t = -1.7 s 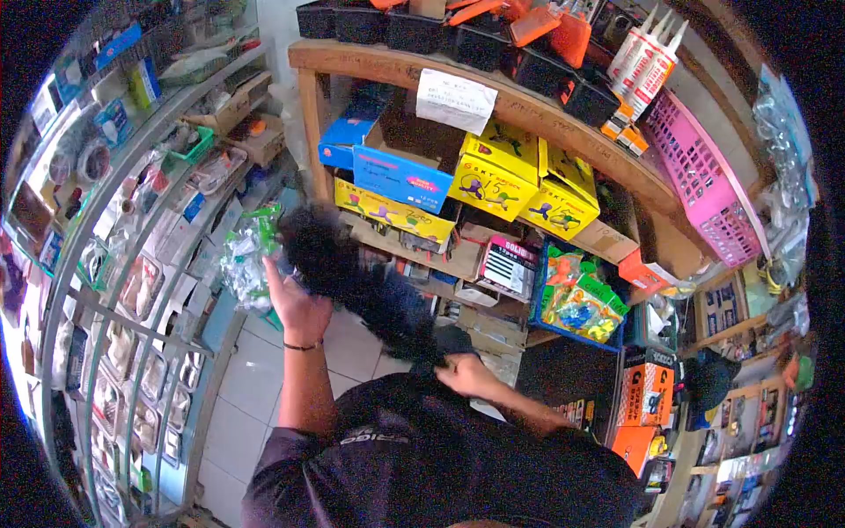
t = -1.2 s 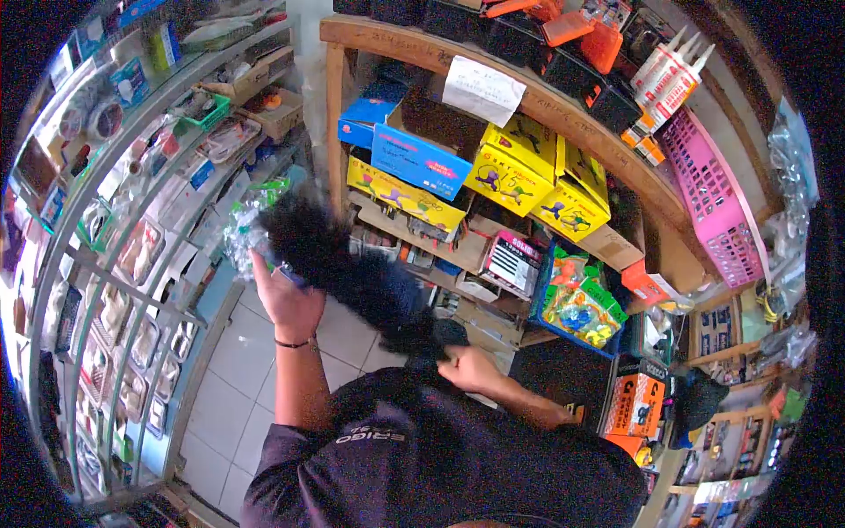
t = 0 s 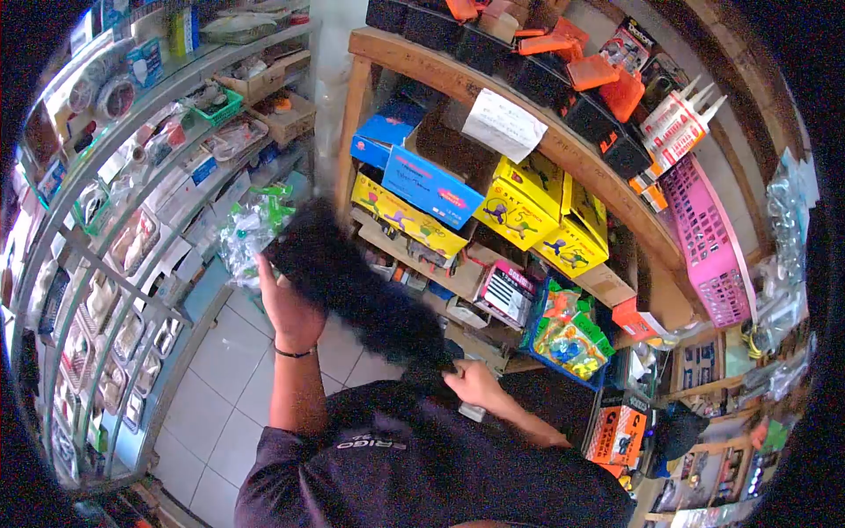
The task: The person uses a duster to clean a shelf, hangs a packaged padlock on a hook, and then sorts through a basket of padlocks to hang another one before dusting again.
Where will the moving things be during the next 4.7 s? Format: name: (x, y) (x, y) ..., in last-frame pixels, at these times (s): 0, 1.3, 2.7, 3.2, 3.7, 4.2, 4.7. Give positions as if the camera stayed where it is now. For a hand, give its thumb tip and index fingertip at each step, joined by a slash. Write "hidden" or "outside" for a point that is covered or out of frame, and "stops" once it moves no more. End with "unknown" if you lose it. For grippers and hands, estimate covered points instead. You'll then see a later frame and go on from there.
black feather duster: (359, 293) (377, 314) (384, 322) (379, 329) (373, 328) (399, 335) (416, 309)
packaged brass padlock: (277, 260) hidden (389, 254) (393, 262) (389, 256) (411, 256) (413, 228)
left hand: (265, 252)/(311, 225) (313, 235)/(357, 220) (348, 230)/(391, 217) (347, 237)/(397, 228) (354, 236)/(396, 220) (371, 229)/(422, 221) (365, 205)/(424, 195)
right hand: (440, 381)/(450, 378) (438, 401)/(453, 403) (457, 404)/(468, 407) (458, 409)/(469, 410) (460, 403)/(469, 400) (468, 410)/(481, 412) (480, 393)/(492, 398)

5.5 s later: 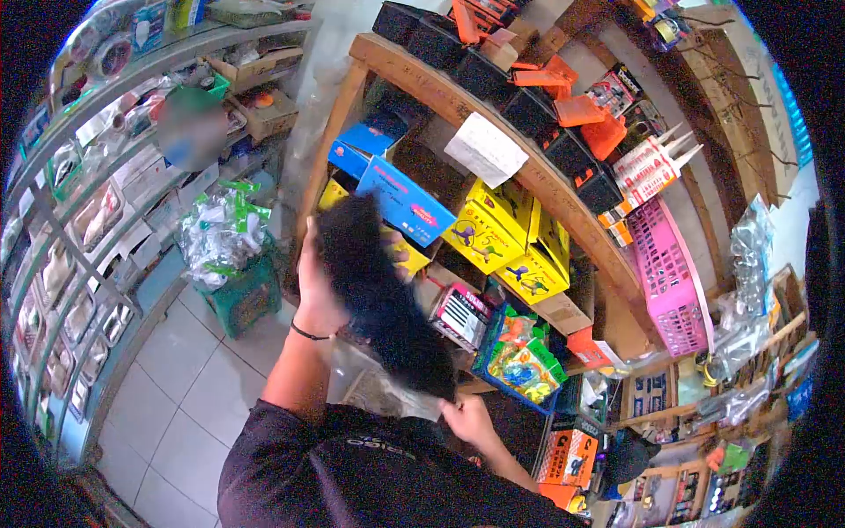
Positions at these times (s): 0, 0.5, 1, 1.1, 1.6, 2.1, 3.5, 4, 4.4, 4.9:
black feather duster: (383, 304) (372, 307) (343, 311) (362, 299) (357, 286) (350, 284) (348, 289) (338, 291) (273, 342) (242, 363)
packaged brass padlock: hidden hidden hidden (296, 258) (278, 264) (264, 269) (257, 265) (246, 265) (235, 263) (186, 282)
left hand: (320, 221)/(379, 218) (299, 224)/(366, 221) (276, 228)/(337, 211) (271, 222)/(329, 205) (233, 226)/(293, 204) (228, 225)/(287, 198) (202, 235)/(266, 206) (201, 232)/(268, 202) (182, 241)/(242, 214) (134, 261)/(191, 226)
right hand: (437, 409)/(448, 412) (423, 412)/(433, 418) (409, 409)/(418, 413) (406, 409)/(415, 413) (402, 401)/(415, 412) (401, 396)/(411, 397) (400, 401)/(409, 398) (392, 405)/(405, 409) (372, 410)/(392, 417) (350, 422)/(364, 424)

